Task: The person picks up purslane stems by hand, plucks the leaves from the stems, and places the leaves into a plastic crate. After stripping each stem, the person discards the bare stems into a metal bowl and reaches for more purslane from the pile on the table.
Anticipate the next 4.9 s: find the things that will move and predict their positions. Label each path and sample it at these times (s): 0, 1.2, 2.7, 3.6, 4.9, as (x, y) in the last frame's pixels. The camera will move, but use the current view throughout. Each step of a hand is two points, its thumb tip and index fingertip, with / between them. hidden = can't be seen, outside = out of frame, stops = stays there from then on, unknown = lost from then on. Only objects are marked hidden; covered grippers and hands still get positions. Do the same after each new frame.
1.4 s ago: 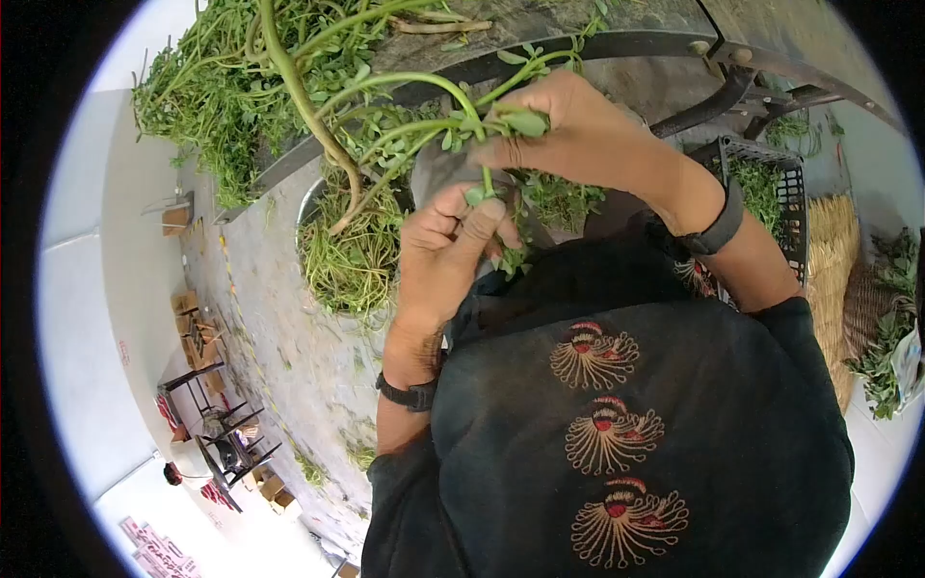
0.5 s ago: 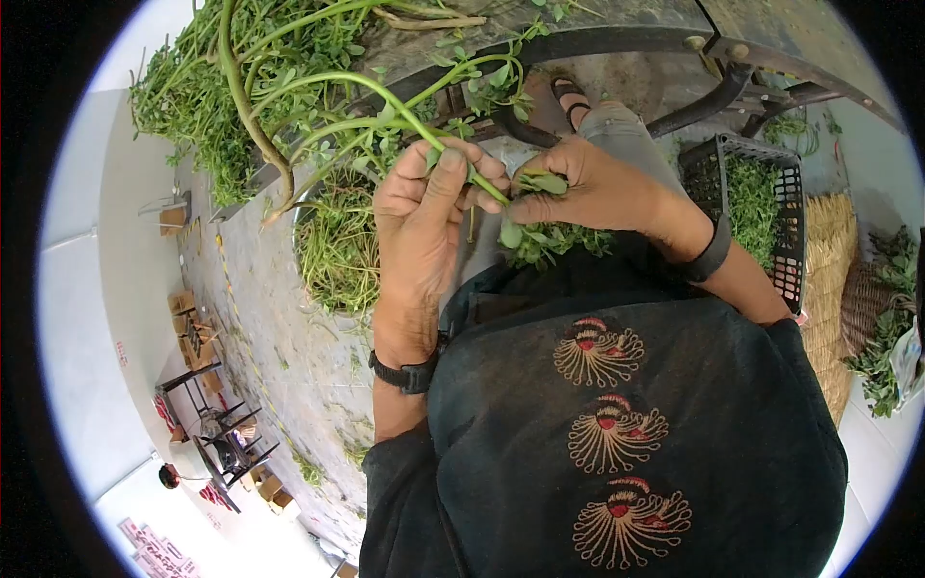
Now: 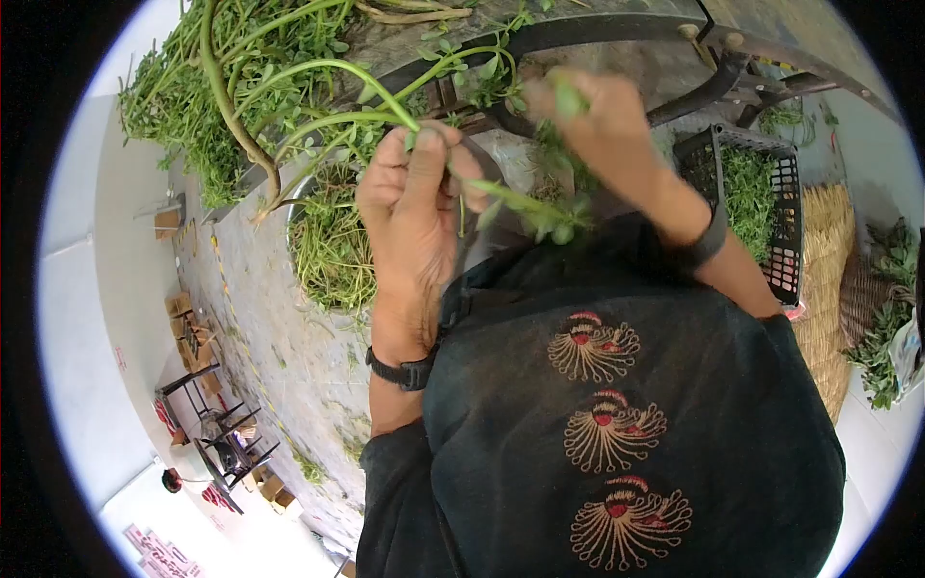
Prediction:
long branched purslane stem: (272, 90) (257, 99) (302, 110) (331, 102) (337, 106)
handful of purslane leaves: (568, 104) (530, 123) (494, 184) (481, 116) (504, 125)
left hand: (425, 136)/(450, 135) (449, 128)/(470, 128) (413, 175)/(401, 171) (409, 199)/(416, 186) (398, 207)/(415, 214)
right hand: (524, 119)/(543, 119) (501, 121)/(513, 131) (461, 218)/(455, 195) (434, 147)/(448, 147) (463, 165)/(467, 166)

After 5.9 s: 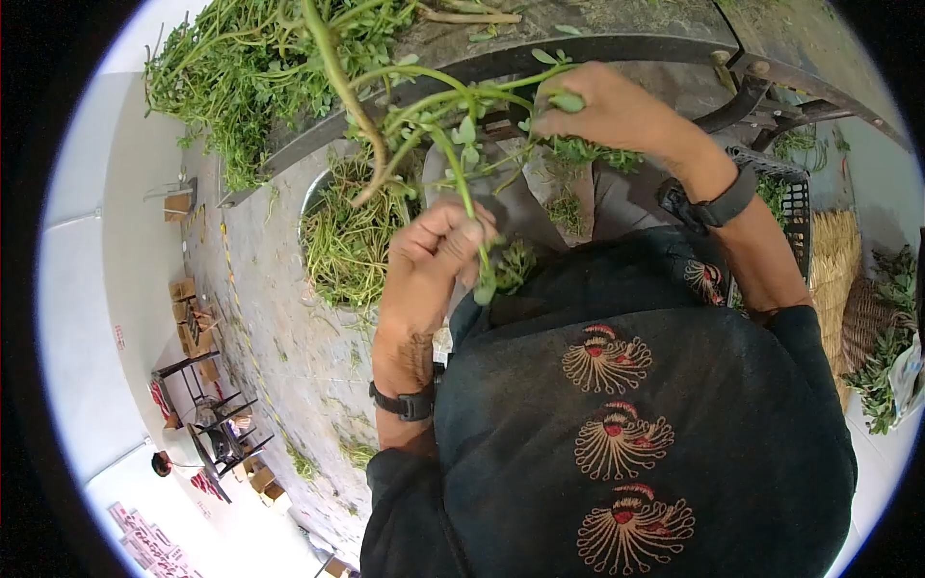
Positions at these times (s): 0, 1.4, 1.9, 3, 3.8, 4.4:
long branched purslane stem: (364, 90) (345, 88) (339, 84) (329, 85) (332, 86) (316, 90)
handful of purslane leaves: (567, 104) (529, 186) (528, 205) (569, 194) (581, 199) (603, 294)
left hand: (484, 227)/(491, 227) (474, 181)/(489, 184) (461, 187)/(488, 189) (417, 170)/(441, 188) (538, 195)/(548, 190) (472, 182)/(483, 196)
right hand: (534, 132)/(541, 110) (499, 220)/(511, 226) (498, 235)/(505, 237) (564, 197)/(547, 180) (557, 209)/(568, 194) (602, 310)/(596, 294)

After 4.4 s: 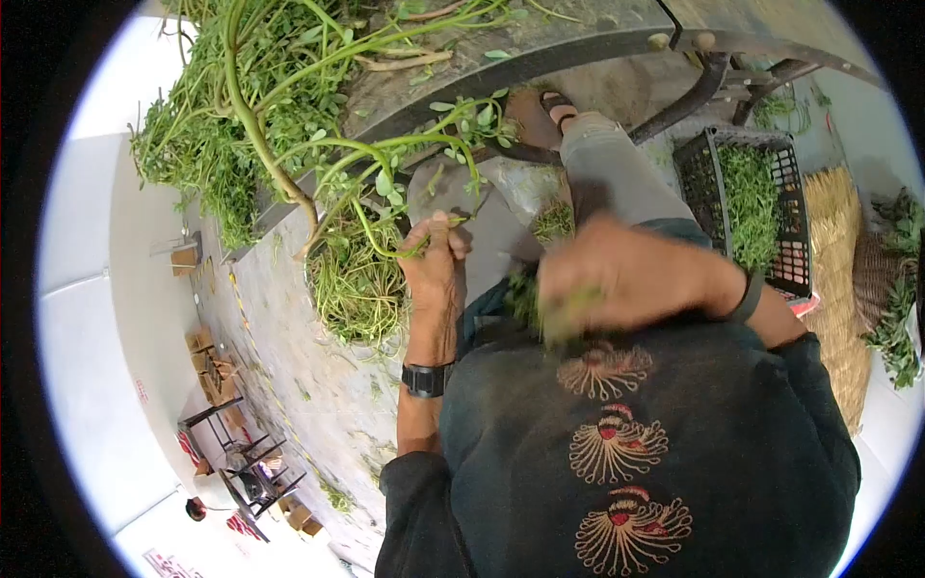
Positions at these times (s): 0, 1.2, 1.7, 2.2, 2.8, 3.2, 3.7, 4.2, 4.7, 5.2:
long branched purslane stem: (286, 153) (292, 159) (274, 172) (272, 184) (226, 185) (244, 174) (261, 163) (248, 144) (222, 130) (222, 130)
handful of purslane sprigs: hidden hidden hidden hidden hidden hidden hidden (611, 282) (717, 128) (682, 152)
left hand: (442, 214)/(455, 225) (460, 163)/(452, 152) (450, 192)/(449, 186) (453, 202)/(476, 189) (381, 199)/(397, 198) (426, 181)/(437, 192) (533, 217)/(528, 215) (572, 298)/(528, 307) (507, 257)/(496, 225) (584, 38)/(580, 4)
right hand: (559, 322)/(556, 307) (618, 141)/(617, 139) (487, 201)/(483, 175) (473, 237)/(470, 216) (520, 260)/(540, 256) (593, 287)/(615, 278) (553, 226)/(566, 222) (617, 294)/(632, 286) (697, 88)/(701, 124) (663, 124)/(661, 150)

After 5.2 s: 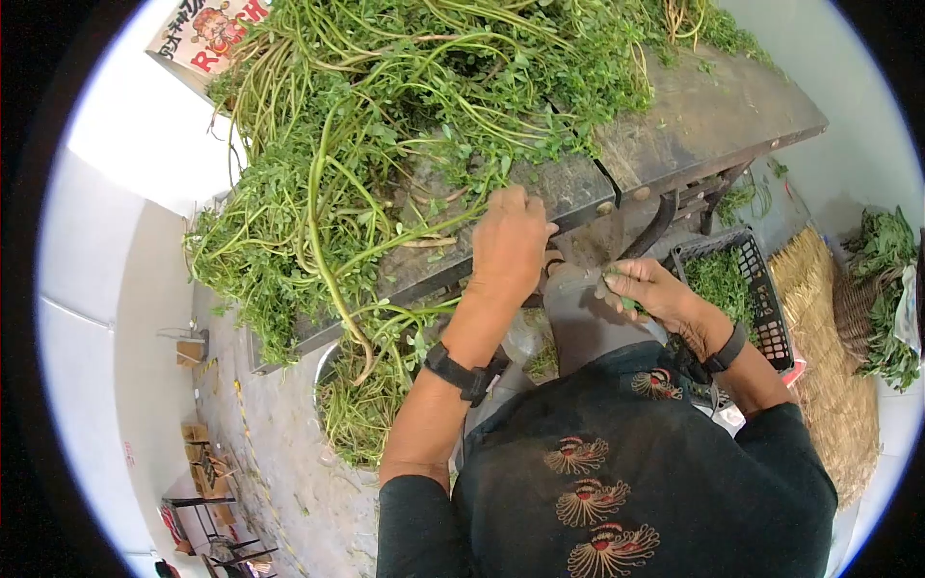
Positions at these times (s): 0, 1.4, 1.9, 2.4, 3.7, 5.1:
long branched purslane stem: (335, 293) (314, 332) (335, 324) (330, 303) (348, 297) (352, 284)
handful of purslane sprigs: (623, 296) (520, 322) (592, 314) (590, 323) (572, 256) (545, 310)
left hand: (548, 222)/(544, 196) (442, 327)/(459, 321) (457, 276)/(450, 256) (395, 233)/(409, 229) (423, 287)/(447, 281) (509, 312)/(516, 311)
right hand: (606, 279)/(608, 297) (499, 306)/(508, 316) (585, 276)/(577, 292) (570, 286)/(562, 298) (551, 244)/(542, 245) (526, 325)/(540, 317)

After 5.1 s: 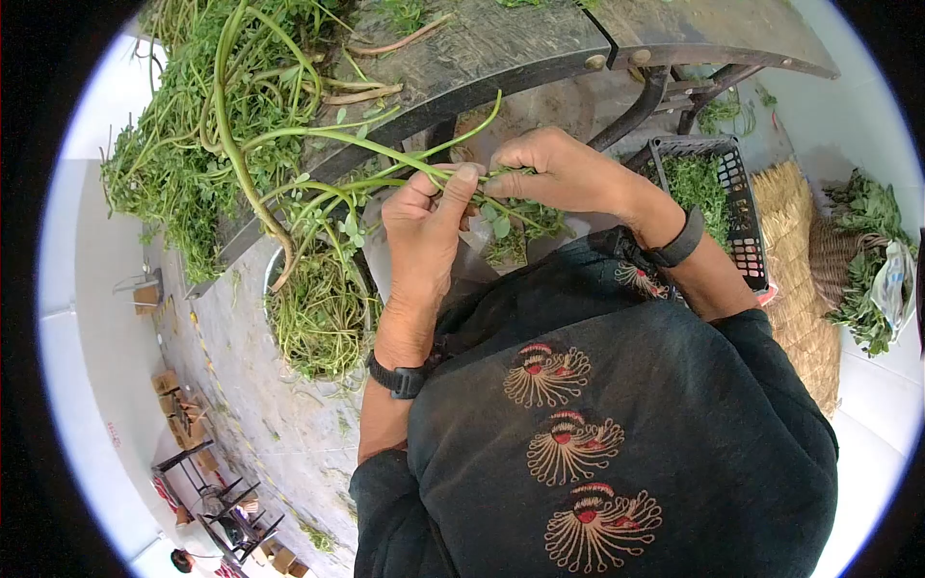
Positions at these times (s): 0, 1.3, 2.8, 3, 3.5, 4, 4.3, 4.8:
long branched purslane stem: (257, 150) (258, 152) (264, 164) (227, 166) (242, 160) (249, 156) (252, 157) (247, 178)
handful of purslane sprigs: (517, 173) (526, 183) (588, 272) (610, 270) (529, 176) (509, 167) (511, 179) (495, 193)
left hand: (469, 172)/(478, 173) (449, 158)/(470, 166) (444, 148)/(468, 161) (410, 156)/(435, 159) (426, 158)/(457, 150) (423, 158)/(457, 149) (446, 169)/(466, 171) (446, 170)/(464, 165)
right hand: (493, 191)/(509, 184) (506, 191)/(499, 195) (580, 316)/(585, 285) (613, 274)/(613, 265) (495, 181)/(491, 171) (479, 180)/(479, 161) (479, 177)/(478, 181) (472, 199)/(469, 206)

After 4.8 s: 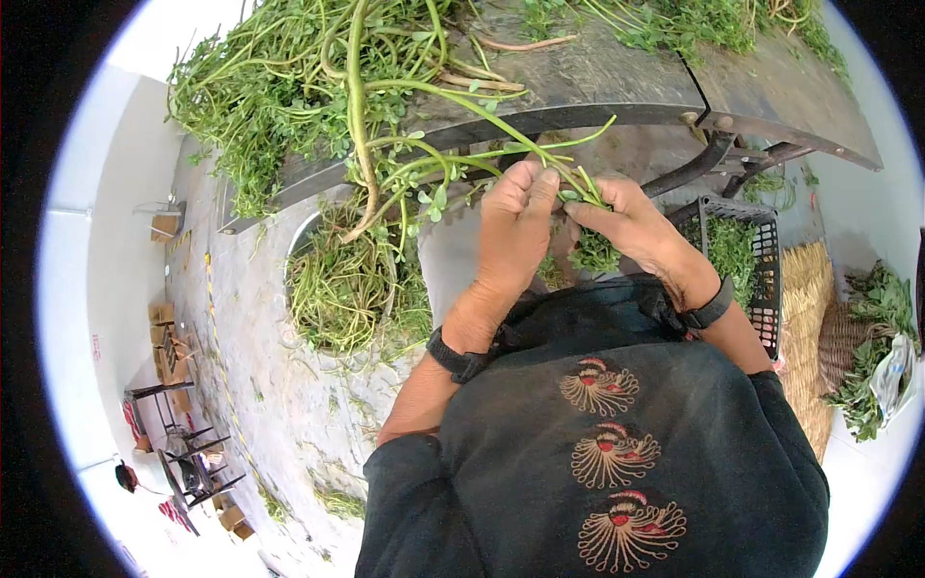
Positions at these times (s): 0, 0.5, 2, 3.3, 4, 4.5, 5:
long branched purslane stem: (360, 118) (346, 116) (373, 110) (514, 127) (519, 148) (518, 155) (521, 143)
handful of purslane sprigs: (590, 210) (580, 277) (609, 284) (568, 182) (570, 190) (536, 253) (562, 252)
left hand: (554, 176)/(568, 176) (525, 164)/(549, 168) (557, 205)/(567, 204) (496, 235)/(472, 213) (461, 232)/(457, 207) (512, 266)/(507, 259) (418, 226)/(422, 219)
right hand: (570, 209)/(561, 215) (566, 299)/(550, 302) (579, 299)/(591, 296) (530, 176)/(526, 170) (533, 173)/(527, 170) (502, 247)/(496, 240) (529, 244)/(525, 249)

